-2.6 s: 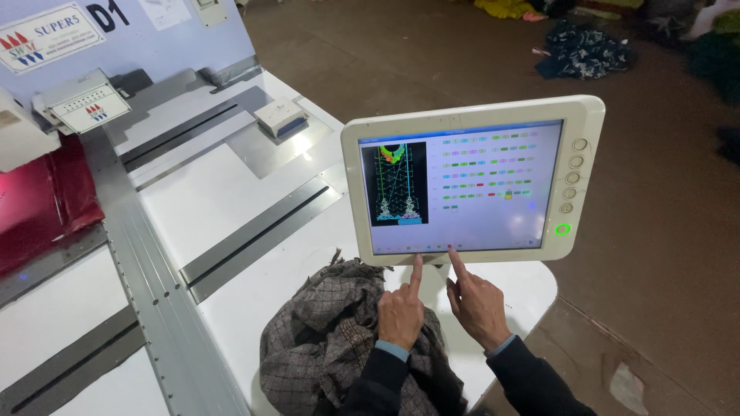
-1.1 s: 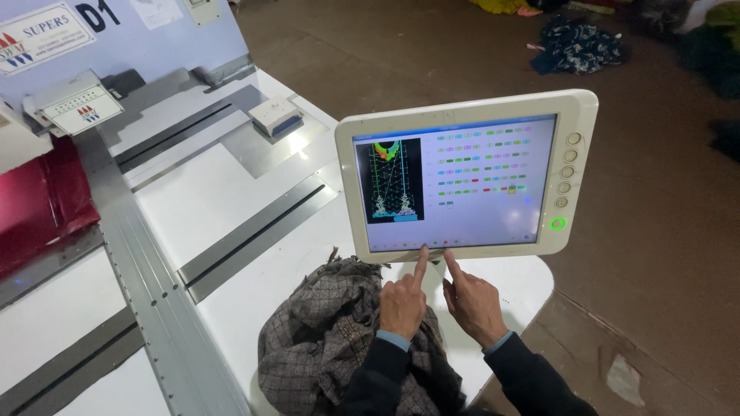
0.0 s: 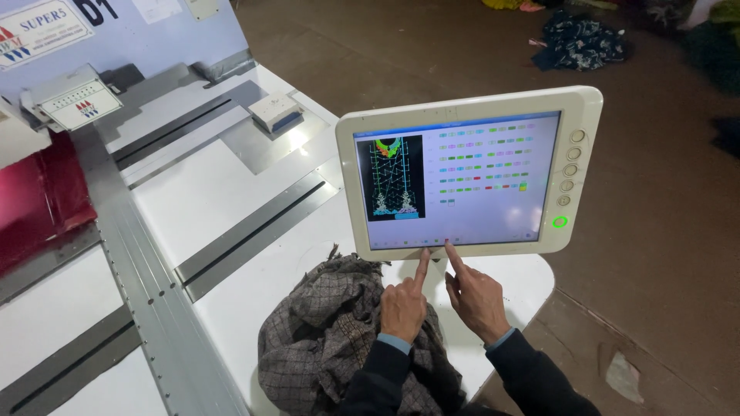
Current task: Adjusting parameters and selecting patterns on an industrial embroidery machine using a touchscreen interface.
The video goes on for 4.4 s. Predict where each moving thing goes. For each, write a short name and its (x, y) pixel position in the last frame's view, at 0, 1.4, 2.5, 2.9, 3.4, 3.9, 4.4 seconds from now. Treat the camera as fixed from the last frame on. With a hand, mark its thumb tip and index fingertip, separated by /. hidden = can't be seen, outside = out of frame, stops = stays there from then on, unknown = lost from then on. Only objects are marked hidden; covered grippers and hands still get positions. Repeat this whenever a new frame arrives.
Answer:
left hand: (414, 289)/(426, 249) (419, 288)/(420, 293) (411, 294)/(425, 255) (416, 292)/(420, 261) (410, 294)/(425, 253) (410, 293)/(424, 251) (407, 288)/(412, 248)
right hand: (450, 278)/(447, 245) (398, 275)/(374, 246) (473, 287)/(469, 253) (458, 285)/(448, 254) (452, 278)/(444, 245) (451, 281)/(445, 252) (452, 283)/(444, 252)

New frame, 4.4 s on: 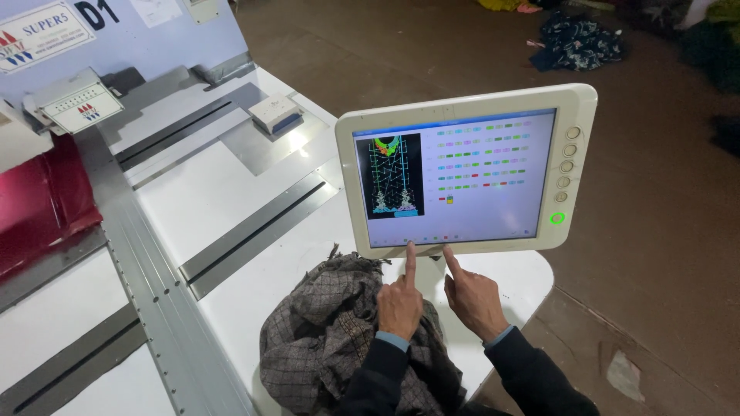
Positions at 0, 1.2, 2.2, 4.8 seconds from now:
right hand: (451, 280)/(443, 250) (451, 280)/(447, 247) (476, 282)/(472, 251) (456, 263)/(459, 251)

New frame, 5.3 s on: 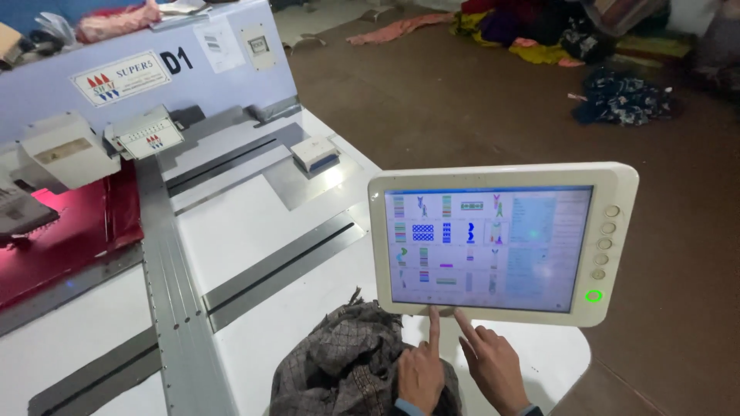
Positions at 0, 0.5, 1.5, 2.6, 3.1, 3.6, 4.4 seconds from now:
right hand: (462, 342)/(459, 310) (460, 345)/(457, 311) (449, 351)/(452, 315) (449, 358)/(456, 313) (452, 360)/(455, 314) (489, 336)/(499, 296) (481, 351)/(473, 323)

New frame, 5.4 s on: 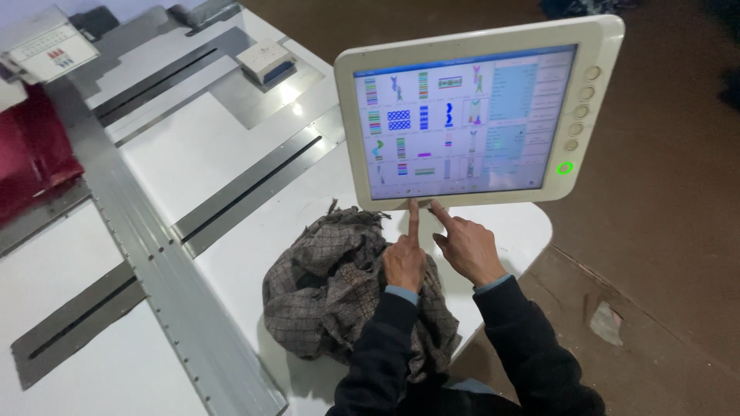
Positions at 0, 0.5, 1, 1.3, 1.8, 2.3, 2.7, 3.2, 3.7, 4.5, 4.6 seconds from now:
right hand: (440, 237)/(434, 204) (431, 237)/(418, 205) (445, 239)/(436, 206) (462, 230)/(456, 204) (467, 230)/(465, 203) (446, 146)/(449, 92) (470, 194)/(464, 173) (505, 178)/(520, 136) (526, 146)/(539, 99) (520, 113)/(517, 65) (527, 120)/(522, 78)

